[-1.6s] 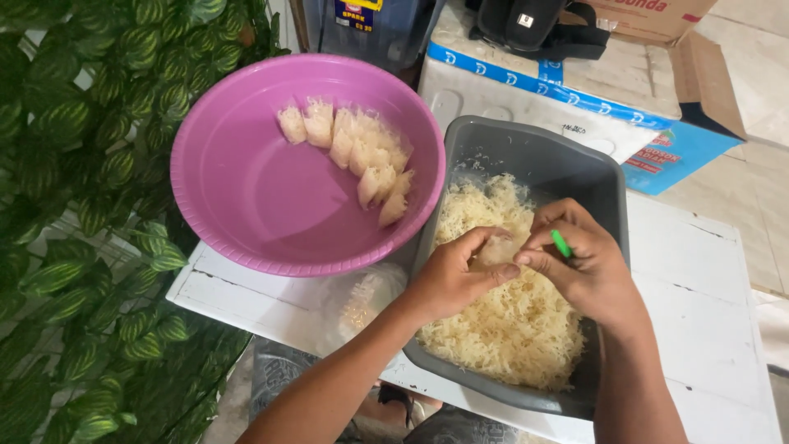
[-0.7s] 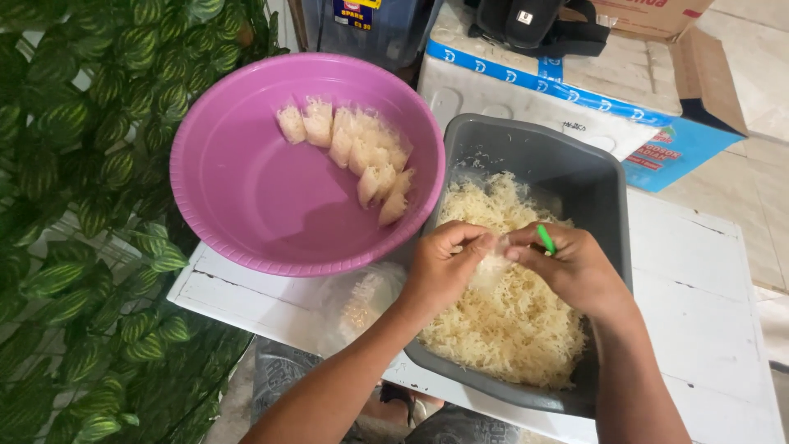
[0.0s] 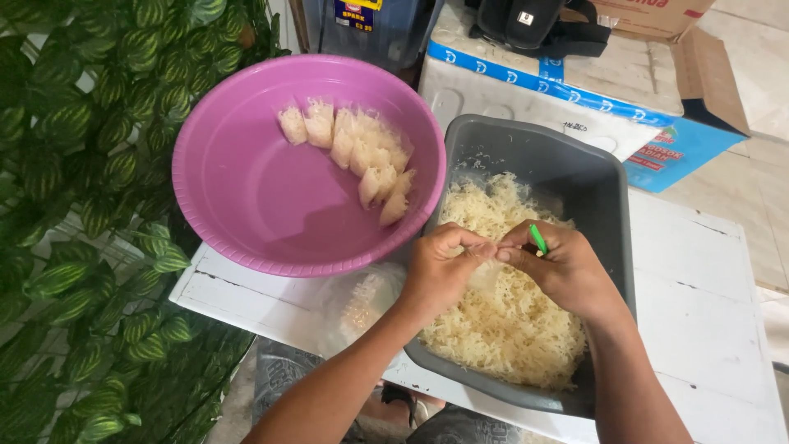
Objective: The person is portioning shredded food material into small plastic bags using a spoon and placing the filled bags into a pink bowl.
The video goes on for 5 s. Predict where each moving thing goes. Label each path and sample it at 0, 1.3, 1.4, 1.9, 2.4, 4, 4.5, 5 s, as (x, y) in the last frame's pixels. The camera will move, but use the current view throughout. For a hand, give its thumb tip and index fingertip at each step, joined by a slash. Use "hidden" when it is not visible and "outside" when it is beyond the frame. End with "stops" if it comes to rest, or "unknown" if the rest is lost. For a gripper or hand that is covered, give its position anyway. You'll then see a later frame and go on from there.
green plastic spoon: (539, 239) (530, 249) (535, 239) (399, 116) (344, 134) (606, 364) hidden hidden
small clear plastic bag of shredded food: (486, 270) (489, 278) (492, 266) (342, 151) (326, 157) (343, 172) (353, 171) (353, 171)
left hand: (498, 249)/(490, 249) (497, 254)/(495, 252) (496, 251)/(499, 235) (309, 161)/(299, 142) (291, 122)/(312, 134) (337, 115)/(349, 143) (346, 215)/(345, 214) (387, 176)/(378, 184)
right hand: (499, 251)/(494, 250) (495, 261)/(500, 269) (508, 255)/(506, 256) (380, 137)/(391, 143) (351, 153)/(366, 152) (657, 327)/(613, 324) unknown

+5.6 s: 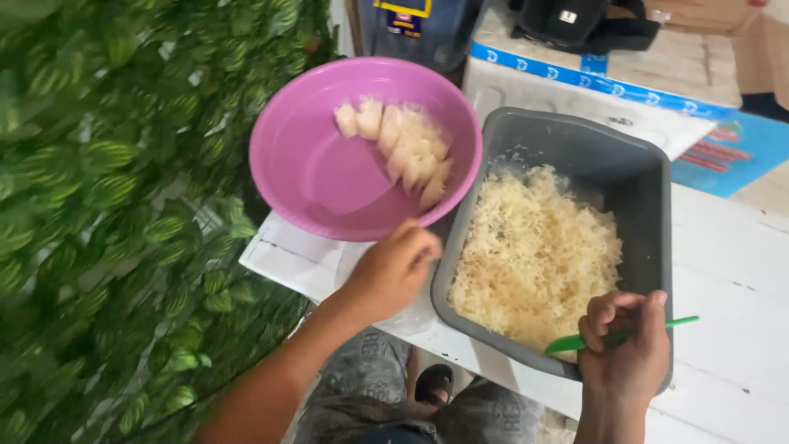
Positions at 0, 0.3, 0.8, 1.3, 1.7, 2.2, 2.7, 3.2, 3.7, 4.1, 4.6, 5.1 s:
green plastic spoon: (623, 333) (632, 349) (632, 348) (595, 297) (596, 204) (573, 222) (586, 221) (588, 230) (600, 244) (620, 249) (632, 230) (622, 255)
small clear plastic bag: hidden hidden (401, 270) (471, 246) (525, 204) (533, 218) (532, 208) (543, 245) (539, 254) (530, 244) (528, 239) (524, 238)
left hand: (425, 262)/(433, 261) (392, 294)/(396, 273) (403, 275)/(393, 269) (452, 262)/(454, 260) (526, 218)/(504, 196) (537, 220)/(529, 215) (526, 240)/(520, 232) (537, 256)/(534, 243) (544, 257)/(550, 253) (537, 248)/(541, 245) (533, 243)/(545, 228) (527, 237)/(538, 225)
right hand: (661, 293)/(617, 303) (666, 304)/(622, 315) (657, 302)/(615, 315) (565, 274)/(549, 267) (549, 223)/(556, 221) (534, 228)/(531, 230) (550, 225)/(550, 223) (548, 241)/(551, 250) (567, 224)/(567, 238) (610, 219)/(609, 251) (625, 233)/(622, 228) (603, 262)/(606, 261)

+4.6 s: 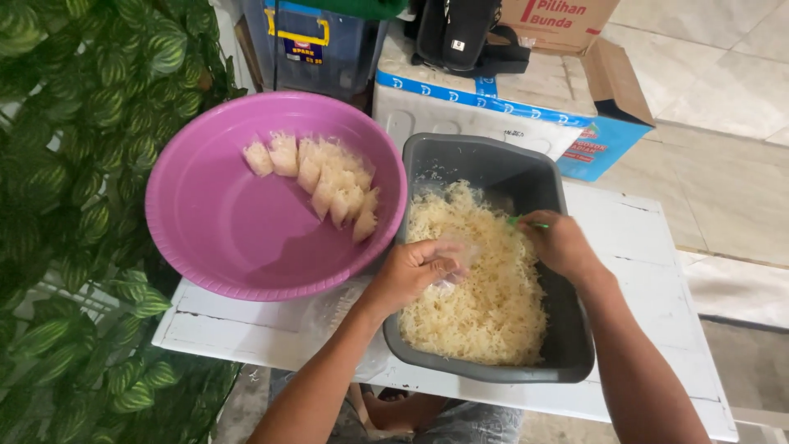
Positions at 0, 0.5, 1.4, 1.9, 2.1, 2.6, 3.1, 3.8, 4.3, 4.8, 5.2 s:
green plastic spoon: (528, 224) (527, 251) (476, 288) (513, 276) (479, 304) (459, 295) (466, 289) (487, 288) (558, 248) (535, 230) (518, 234)
small clear plastic bag: (454, 259) (450, 258) (437, 249) (435, 254) (435, 252) (438, 249) (436, 251) (436, 248) (469, 275) stops
left hand: (459, 262)/(465, 245) (454, 258)/(459, 243) (444, 246)/(449, 238) (443, 247)/(447, 237) (443, 248)/(448, 238) (444, 247)/(448, 238) (444, 248)/(448, 239) (441, 246)/(439, 226) (466, 293)/(469, 240) stops
right hand: (523, 228)/(520, 224) (514, 260)/(516, 257) (462, 288)/(461, 312) (506, 276)/(503, 283) (470, 300)/(468, 315) (450, 294)/(446, 304) (454, 281)/(453, 298) (498, 265)/(487, 283) (578, 222)/(557, 238) (556, 201)/(535, 220) (532, 205)/(517, 225)

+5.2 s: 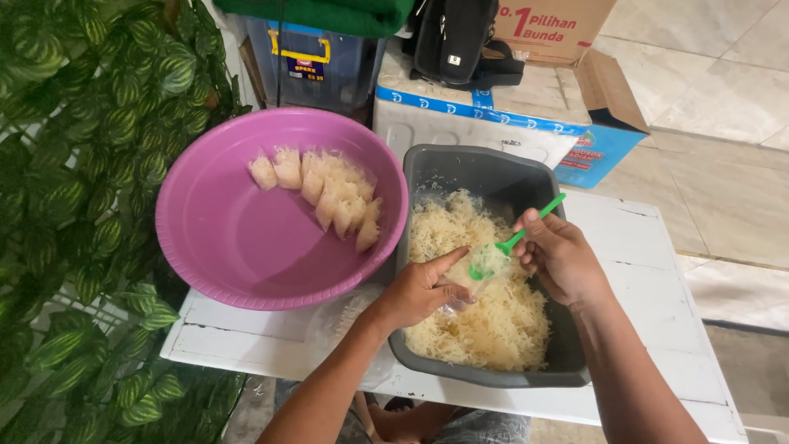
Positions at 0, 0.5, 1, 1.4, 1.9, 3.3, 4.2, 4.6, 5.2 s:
green plastic spoon: (515, 238) (505, 245) (491, 252) (479, 255) (519, 243) (487, 272) (497, 265) (496, 270) (527, 260)
small clear plastic bag: (469, 275) (470, 266) (462, 269) (463, 279) (460, 273) (450, 277) (463, 280) (463, 280) (450, 273)
left hand: (466, 296)/(466, 247) (468, 285)/(475, 270) (470, 287)/(468, 267) (473, 298)/(472, 269) (466, 296)/(460, 265) (463, 299)/(465, 274) (481, 315)/(470, 273) (474, 302)/(477, 287) (463, 307)/(471, 258)
right hand: (528, 209)/(514, 229) (508, 230)/(498, 246) (483, 250)/(478, 261) (469, 260)/(466, 267) (518, 239)/(507, 250) (495, 269)/(484, 275) (482, 274)/(485, 275) (479, 291)/(479, 278) (513, 249)/(507, 267)

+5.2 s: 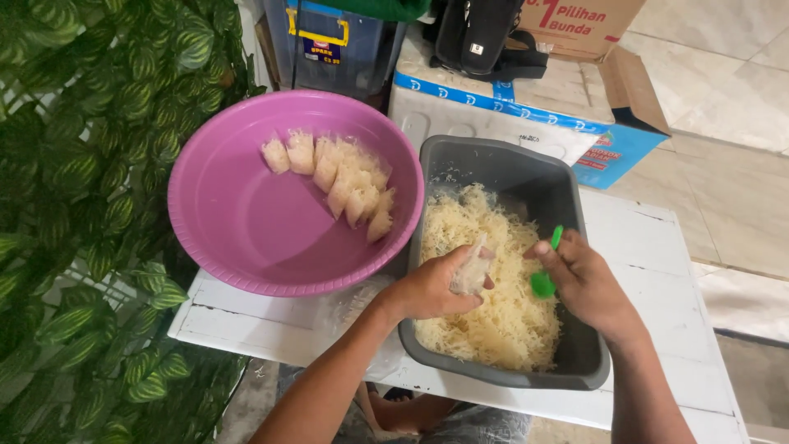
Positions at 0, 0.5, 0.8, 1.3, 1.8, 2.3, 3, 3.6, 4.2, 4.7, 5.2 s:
green plastic spoon: (550, 261) (548, 250) (548, 247) (574, 252) (507, 305) (496, 308) (577, 243) (547, 233) (514, 252) (543, 254) (510, 263)
left hand: (482, 306)/(491, 256) (490, 310)/(492, 276) (493, 310)/(496, 282) (491, 300)/(491, 270) (483, 291)/(487, 258) (482, 278)/(485, 256) (488, 298)/(488, 274) (488, 301)/(486, 271) (493, 300)/(488, 276) (489, 296)/(488, 275) (486, 290)/(489, 274)
right hand: (537, 249)/(528, 268) (563, 238)/(541, 251) (575, 230)/(549, 240) (586, 242)/(572, 253) (499, 294)/(500, 321) (503, 286)/(498, 303) (595, 214)/(583, 235) (561, 204)/(546, 224) (514, 243)/(504, 255) (542, 256)/(532, 267) (527, 261)/(515, 271)

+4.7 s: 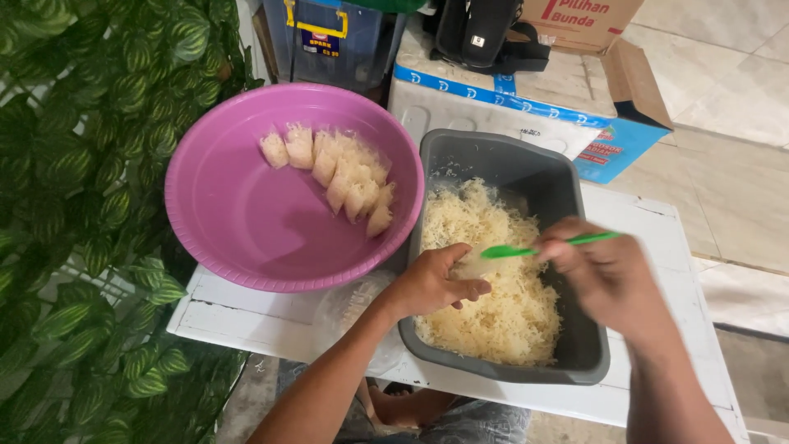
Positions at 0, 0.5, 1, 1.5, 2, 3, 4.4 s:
green plastic spoon: (545, 248) (511, 257) (513, 253) (508, 253) (490, 264) (499, 284) (509, 246)
small clear plastic bag: (477, 265) (471, 265) (465, 255) (464, 251) (465, 250) (461, 248) (476, 266)
left hand: (490, 290)/(488, 269) (486, 284)/(489, 268) (482, 265)/(479, 239) (483, 270)/(476, 232) (480, 268)/(475, 233) (480, 263)/(474, 232) (488, 291)/(487, 266)
right hand: (544, 250)/(533, 261) (528, 255)/(516, 265) (510, 245)/(510, 266) (505, 241)/(499, 259) (487, 257)/(482, 273) (497, 260)/(497, 280) (520, 233)/(508, 246)

